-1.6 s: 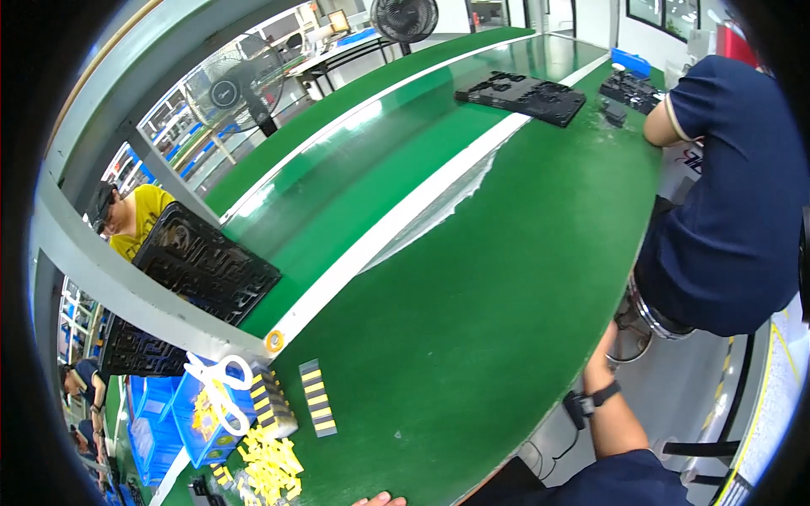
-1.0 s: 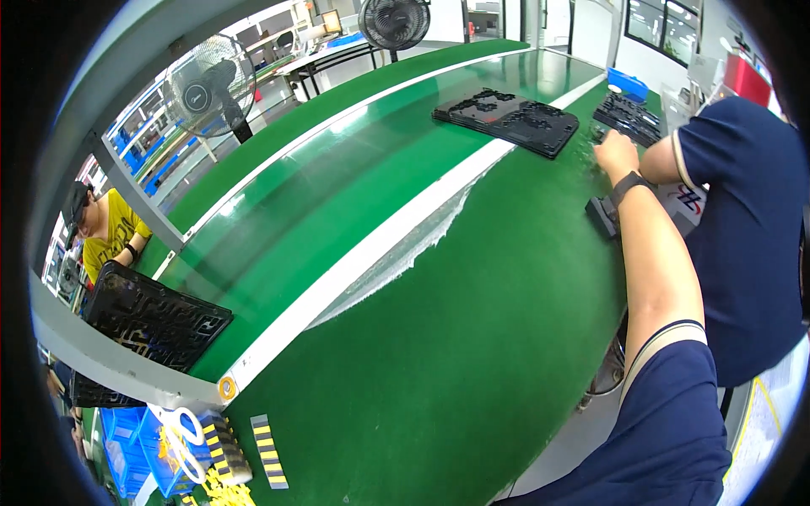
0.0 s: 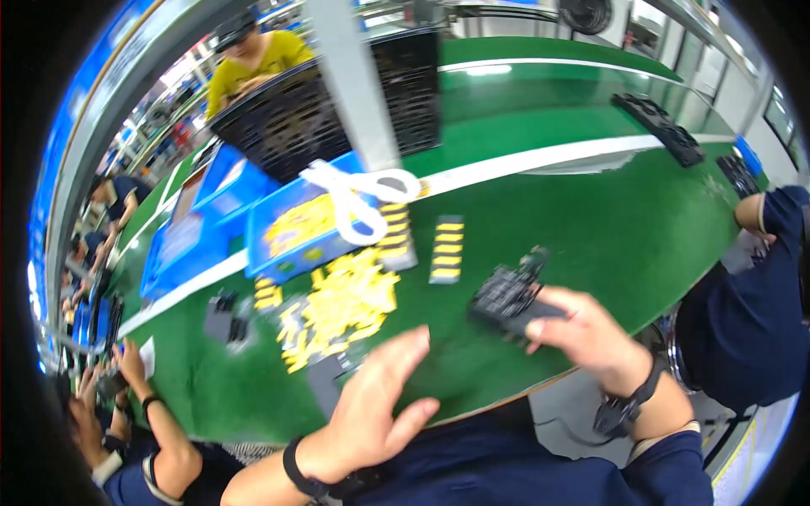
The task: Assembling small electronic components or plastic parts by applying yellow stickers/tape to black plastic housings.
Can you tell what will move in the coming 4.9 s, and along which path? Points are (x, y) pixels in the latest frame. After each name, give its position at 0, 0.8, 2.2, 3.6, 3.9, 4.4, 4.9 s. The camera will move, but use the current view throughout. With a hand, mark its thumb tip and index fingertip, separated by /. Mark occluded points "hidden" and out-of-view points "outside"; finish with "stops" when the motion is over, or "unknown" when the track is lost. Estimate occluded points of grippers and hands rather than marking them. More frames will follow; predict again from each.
stack of black L-shaped parts: (513, 301) (341, 391) (300, 406) stops
yellow and black sticker strip: (447, 249) (457, 250) (470, 254) (323, 273) (327, 293) (322, 311) (329, 305)
black L-shaped part: hidden hidden (330, 385) (336, 386) (326, 364) (322, 355) (326, 353)
left hand: (439, 414)/(427, 343) (361, 426)/(331, 343) (300, 314)/(292, 285) (338, 405)/(323, 349) (314, 349)/(312, 333) (301, 330)/(302, 318) (307, 331)/(306, 317)
right hand: (530, 326)/(508, 290) (461, 246)/(453, 225) (477, 242)/(487, 243) (303, 289)/(297, 271) (307, 304)/(296, 291) (309, 310)/(293, 299) (304, 311)/(302, 302)

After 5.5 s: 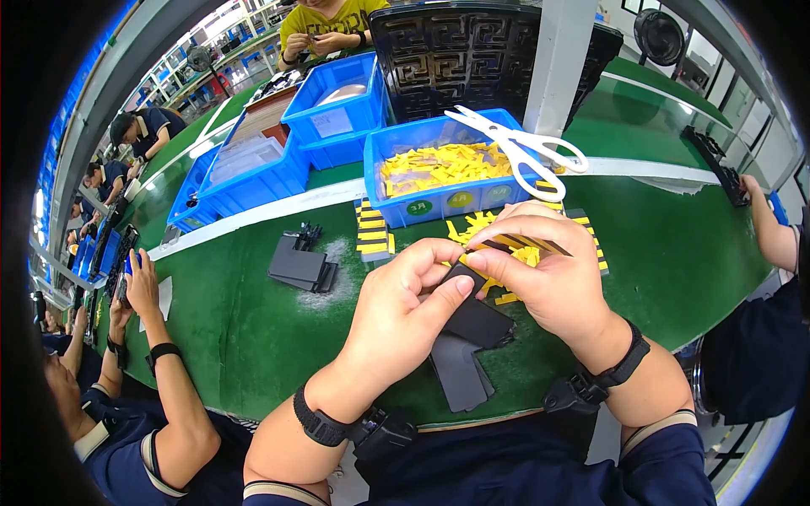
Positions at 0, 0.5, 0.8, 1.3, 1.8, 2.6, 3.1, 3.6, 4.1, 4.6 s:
yellow and black sticker strip: (519, 243) (497, 244) (490, 256) (526, 264) (521, 270) (515, 246) (529, 203) (519, 174) (503, 189) (497, 204)
black L-shaped part: (473, 311) (477, 309) (467, 297) (467, 304) (473, 290) (471, 283) (451, 278) (469, 289) (468, 286) (303, 256)
left hand: (470, 283)/(468, 255) (465, 280)/(462, 251) (454, 269)/(447, 247) (458, 278)/(452, 252) (465, 277)/(454, 236) (459, 263)/(454, 235) (432, 248)/(435, 229) (455, 263)/(457, 242) (451, 259)/(450, 237) (281, 214)/(281, 203)
right hand: (479, 261)/(478, 241) (480, 257)/(485, 239) (490, 258)/(485, 234) (509, 249)/(506, 230) (486, 266)/(485, 257) (496, 248)/(498, 233) (503, 221)/(499, 211) (495, 226)/(490, 206) (490, 227)/(480, 220) (502, 222)/(494, 173)

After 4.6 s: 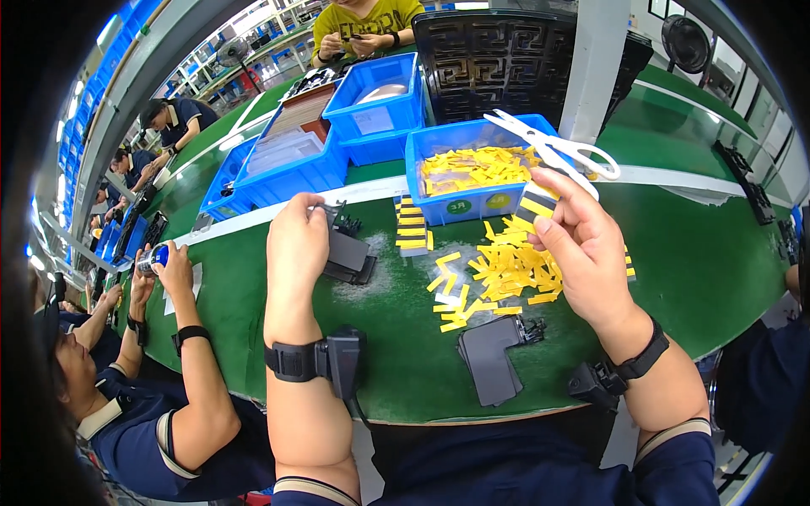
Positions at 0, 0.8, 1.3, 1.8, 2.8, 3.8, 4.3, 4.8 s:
yellow and black sticker strip: (535, 206) (551, 218) (550, 240) (554, 237) (533, 252) (534, 257) (544, 239) (564, 240)
black L-shaped part: (489, 354) (489, 354) (496, 332) (498, 332) (511, 307) (508, 284) (509, 282) (499, 277)
left hand: (322, 206)/(322, 196) (460, 280)/(449, 255) (506, 309)/(503, 293) (506, 321)/(506, 304) (505, 280)/(503, 261) (496, 269)/(488, 236) (492, 259)/(493, 231) (480, 252)/(476, 233)
right hand: (539, 224)/(533, 177) (532, 226)/(534, 192) (523, 248)/(518, 232) (529, 248)/(524, 231) (521, 262)/(524, 245) (525, 265)/(523, 253) (538, 244)/(539, 235) (529, 249)/(531, 230)

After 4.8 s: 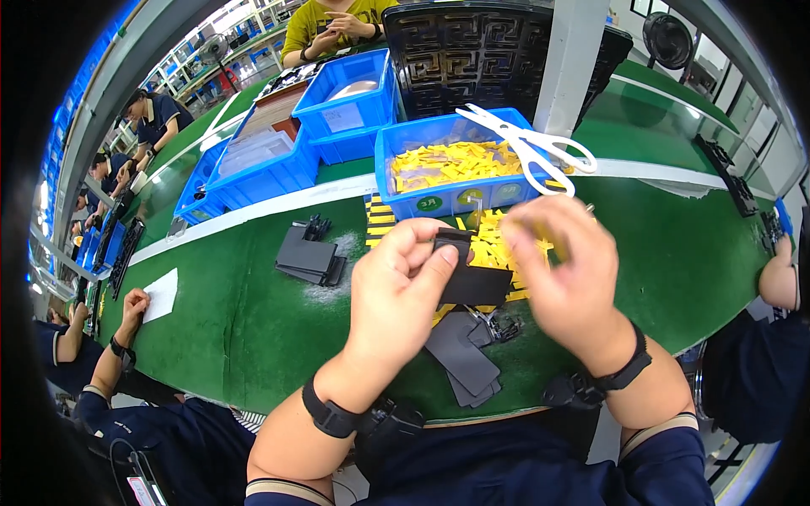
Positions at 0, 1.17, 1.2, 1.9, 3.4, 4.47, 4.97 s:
yellow and black sticker strip: (538, 237) (508, 198) (510, 194) (497, 231) (497, 251) (500, 265) (507, 238)
black L-shaped part: (470, 277) (469, 293) (457, 289) (308, 251) stops
black L-shaped part: (461, 352) (461, 352) (461, 352) (461, 352) (483, 307) (481, 287) (483, 284)
left hand: (450, 251)/(445, 231) (449, 252)/(454, 243) (430, 243)/(436, 235) (449, 256)/(450, 231) (477, 281)/(469, 259) (473, 277)/(464, 228) (467, 264)/(468, 233)
right hand: (501, 247)/(503, 227) (497, 234)/(488, 223) (501, 230)/(492, 210) (481, 253)/(475, 223) (487, 256)/(490, 240) (500, 264)/(496, 249) (501, 245)/(502, 233)

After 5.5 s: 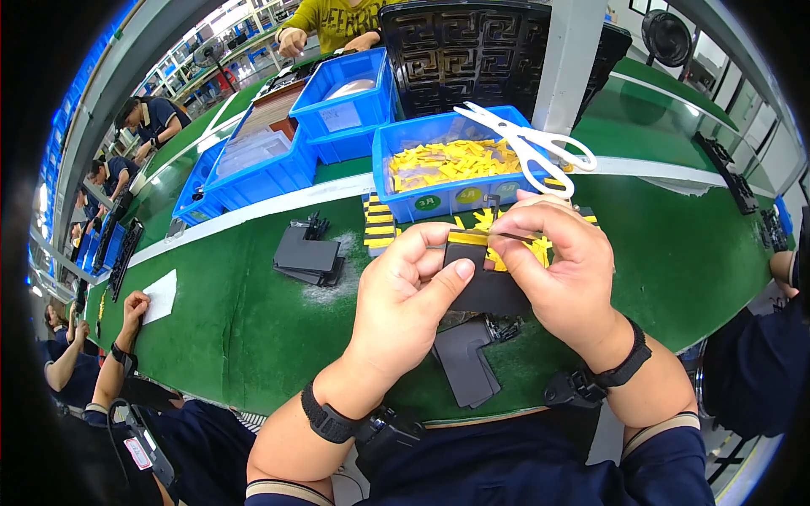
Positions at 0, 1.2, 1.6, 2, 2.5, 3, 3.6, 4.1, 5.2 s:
yellow and black sticker strip: (509, 237) (498, 235) (538, 202) (490, 249) (511, 212) (502, 212) (519, 199) (480, 246) (483, 236)
black L-shaped part: (481, 285) (475, 279) (472, 279) (471, 279) (479, 286) (478, 281) (403, 255) (307, 271) (307, 271)
left hand: (469, 264)/(467, 232) (463, 265)/(456, 236) (454, 259)/(446, 232) (463, 265)/(455, 237) (464, 265)/(462, 237) (462, 263)/(460, 237) (378, 229)/(380, 210) (453, 259)/(453, 235) (479, 378)/(470, 309)
right hand: (502, 241)/(505, 230) (492, 248)/(498, 234) (511, 220)/(520, 195) (492, 257)/(496, 243) (510, 222)/(503, 201) (501, 219)/(488, 213) (512, 218)/(499, 173) (476, 259)/(469, 224) (492, 237)/(486, 224)

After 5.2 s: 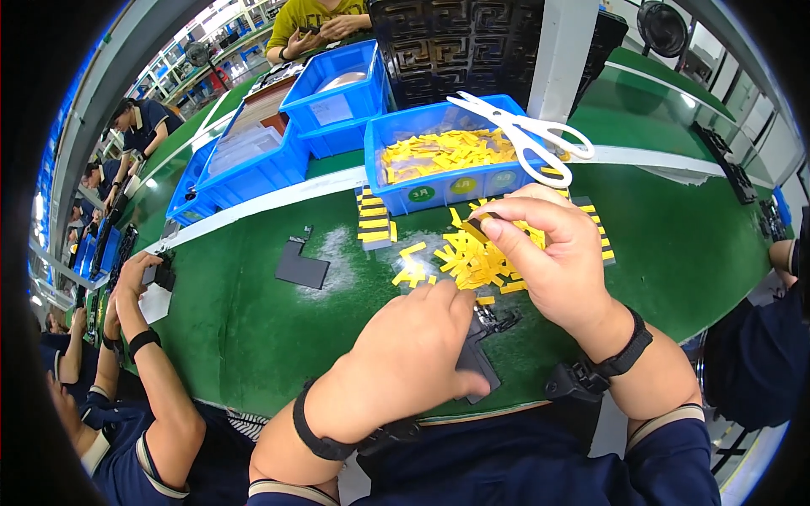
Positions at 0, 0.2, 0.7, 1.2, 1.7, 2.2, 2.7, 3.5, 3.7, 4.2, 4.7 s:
yellow and black sticker strip: (478, 226) (481, 228) (484, 239) (477, 237) (477, 263) (496, 230) (484, 227) (489, 204) (484, 210) (471, 223) (458, 236)
black L-shaped part: (476, 354) (469, 323) (476, 306) (470, 292) (461, 282) (476, 282) (466, 272) (470, 278) (473, 279) (309, 253) (298, 259)
left hand: (478, 372)/(467, 302) (474, 298)/(464, 275) (471, 271)/(466, 255) (457, 263)/(450, 242) (453, 252)/(446, 229) (460, 259)/(458, 217) (458, 258)/(447, 225) (453, 250)/(455, 229) (455, 247)/(456, 229) (293, 214)/(293, 206) (451, 246)/(447, 227)
right hand: (488, 228)/(481, 215) (485, 238)/(483, 223) (487, 246)/(487, 235) (487, 249)/(492, 233) (492, 254)/(494, 247) (496, 240)/(500, 225) (488, 237)/(492, 226) (496, 216)/(483, 201) (495, 217)/(482, 210) (498, 217)/(481, 172) (472, 242)/(470, 228)

